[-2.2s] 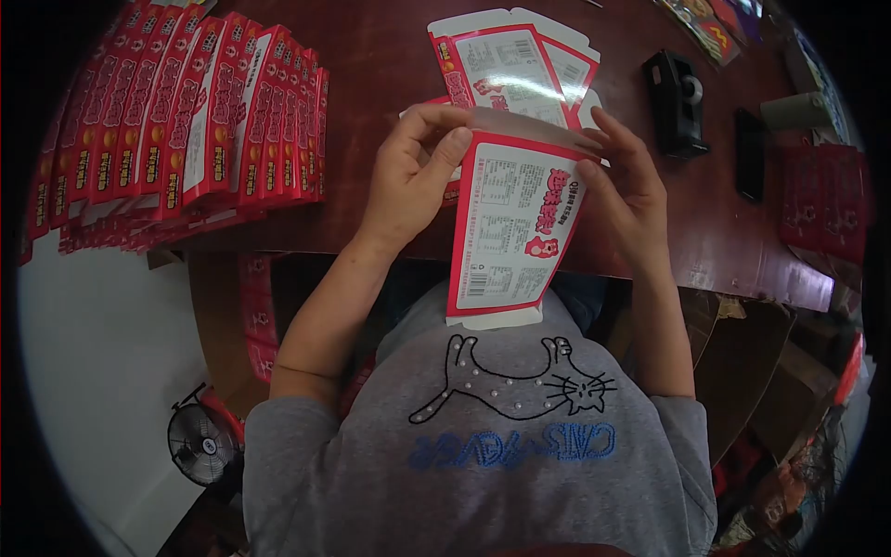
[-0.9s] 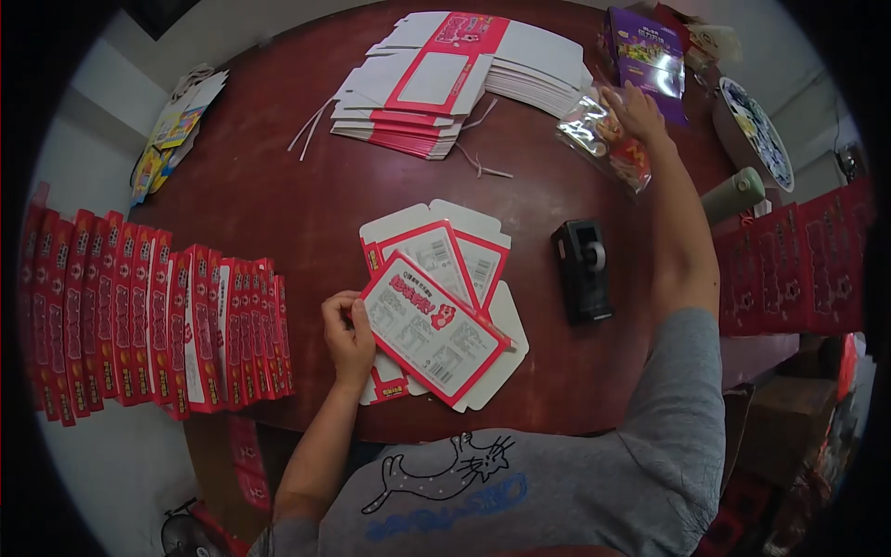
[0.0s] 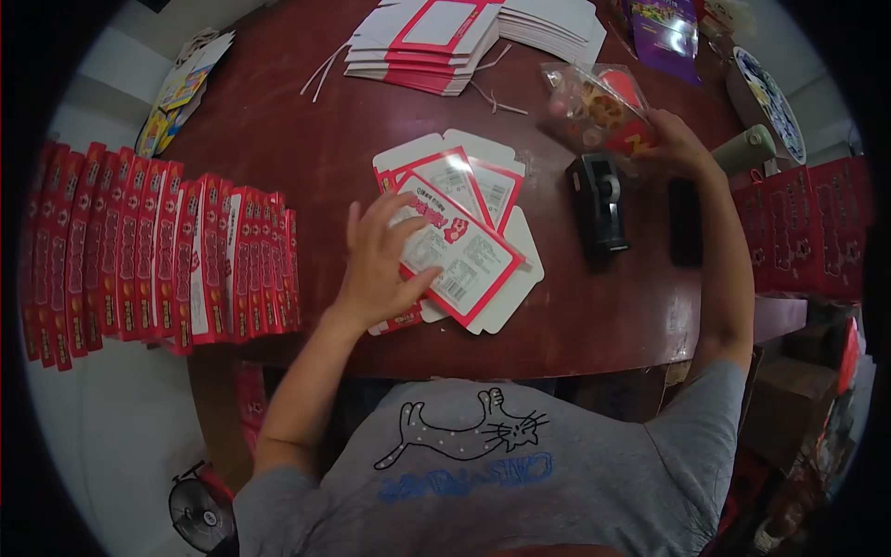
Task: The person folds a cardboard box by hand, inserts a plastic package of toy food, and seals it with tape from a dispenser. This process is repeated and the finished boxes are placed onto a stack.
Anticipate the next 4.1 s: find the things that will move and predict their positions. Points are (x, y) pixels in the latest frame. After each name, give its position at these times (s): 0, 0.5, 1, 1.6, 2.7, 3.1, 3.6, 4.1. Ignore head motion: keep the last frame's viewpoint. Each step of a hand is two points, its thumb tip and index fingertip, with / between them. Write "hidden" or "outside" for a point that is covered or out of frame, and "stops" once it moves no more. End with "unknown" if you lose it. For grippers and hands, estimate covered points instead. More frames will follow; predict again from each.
red and white cardboard box: (452, 251) (455, 254) (454, 308) (466, 299) (464, 370) (487, 366) (500, 355) (460, 335)
clear plastic package of toy food: (600, 111) (618, 187) (556, 287) hidden hidden hidden hidden hidden
left hand: (431, 271)/(421, 218) (458, 308)/(469, 199) (469, 356)/(452, 255) (485, 351)/(417, 262) (449, 316)/(441, 300) (480, 332)/(479, 313) (483, 305)/(483, 295) (509, 263)/(504, 261)
right hand: (646, 153)/(638, 105) (665, 238)/(647, 205) (604, 311)/(598, 285) (526, 346)/(552, 286) (508, 314)/(507, 311) (539, 318)/(534, 311) (601, 297)/(607, 265) (623, 237)/(615, 236)

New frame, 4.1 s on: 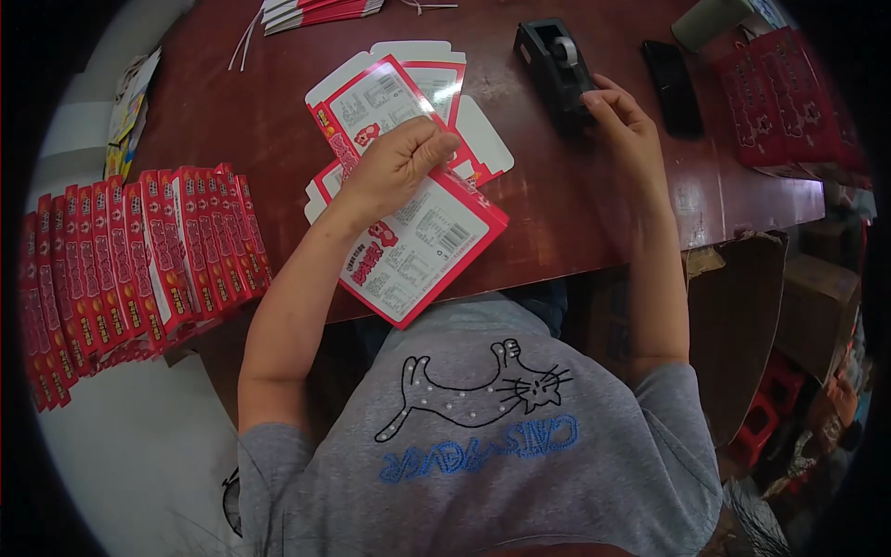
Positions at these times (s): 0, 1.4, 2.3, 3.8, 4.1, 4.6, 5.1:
red and white cardboard box: (420, 245) (406, 231) (434, 217) hidden (45, 301) stops
red and white cardboard box: (376, 114) (376, 114) (376, 114) (380, 138) (378, 142) (385, 190) (389, 199)
left hand: (455, 147)/(454, 150) (432, 280)/(444, 211) (460, 276)/(496, 227) unknown
right hand: (594, 96)/(585, 100) (541, 162)/(552, 150) (588, 180)/(586, 172) (438, 141)/(438, 120) (396, 131)/(412, 91) (399, 153)/(404, 137) (419, 208)/(418, 175)

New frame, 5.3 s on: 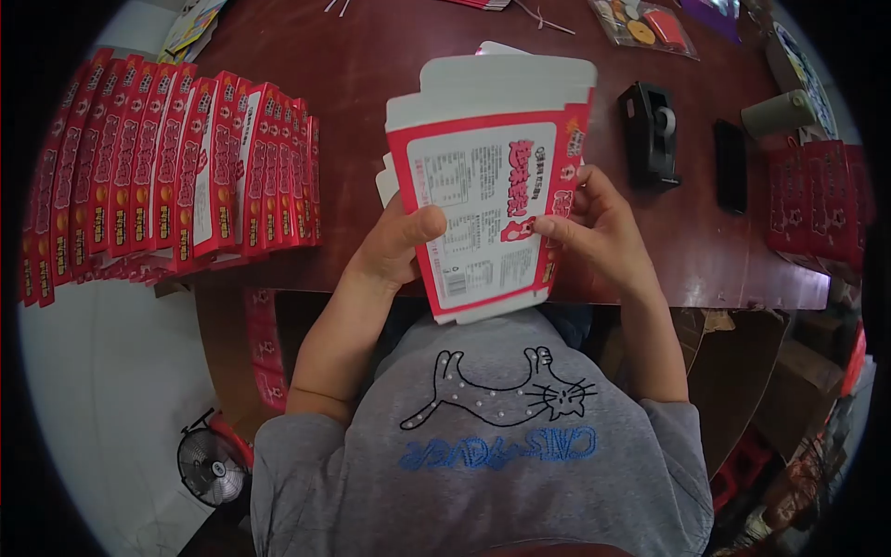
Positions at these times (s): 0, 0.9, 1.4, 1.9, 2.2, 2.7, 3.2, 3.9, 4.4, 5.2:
red and white cardboard box: (487, 198) (512, 243) (492, 264) (491, 275) (492, 275) (464, 148) (464, 165) (440, 198) (465, 155) (495, 270)
clear plastic package of toy food: (645, 26) (645, 26) (645, 26) (645, 26) (645, 26) (645, 24) (627, 28) (552, 152) hidden hidden
left hand: (442, 212)/(482, 160) (456, 273)/(497, 267) (446, 238)/(426, 183) (446, 196)/(446, 185) (458, 201)/(451, 191) (410, 199)/(385, 161) (470, 218)/(496, 127) (445, 244)/(422, 138) (483, 229)/(388, 122) (465, 207)/(453, 192)
right hand: (538, 218)/(545, 182) (563, 192)/(569, 146) (543, 219)/(531, 187) (529, 204)/(527, 191) (535, 193)/(535, 190) (630, 39)/(633, 6) (636, 5)/(633, 1) (538, 108)/(513, 86) (526, 165)/(543, 88) (542, 208)/(538, 195)

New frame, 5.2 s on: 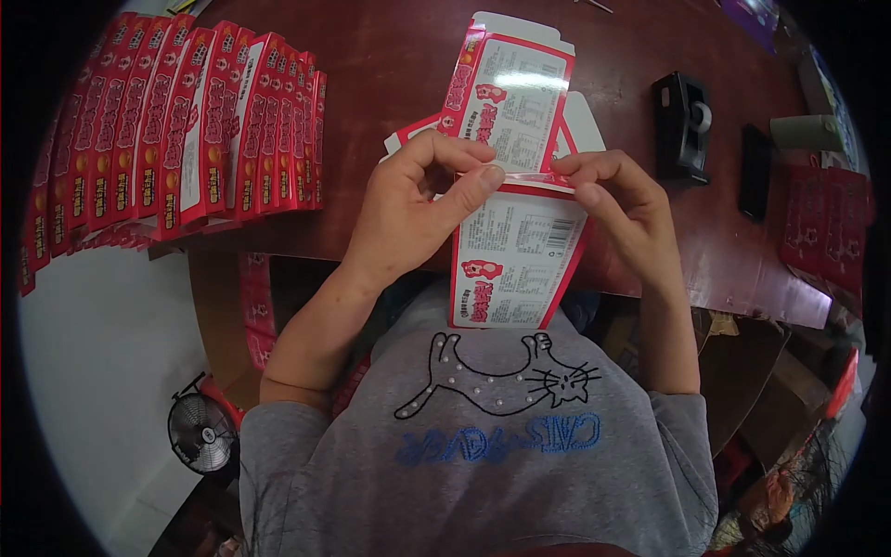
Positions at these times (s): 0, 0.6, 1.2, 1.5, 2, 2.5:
red and white cardboard box: (512, 251) (536, 243) (486, 160) (538, 184) (520, 196) (490, 160)
left hand: (492, 181)/(479, 163) (513, 181)/(499, 151) (531, 185)/(519, 101) (529, 229)/(594, 179) (521, 246)/(587, 208) (512, 142)/(463, 73)
right hand: (576, 192)/(573, 176) (619, 212)/(623, 174) (707, 181)/(705, 179) (701, 203)/(703, 201) (610, 217)/(610, 191) (714, 186)/(717, 183)

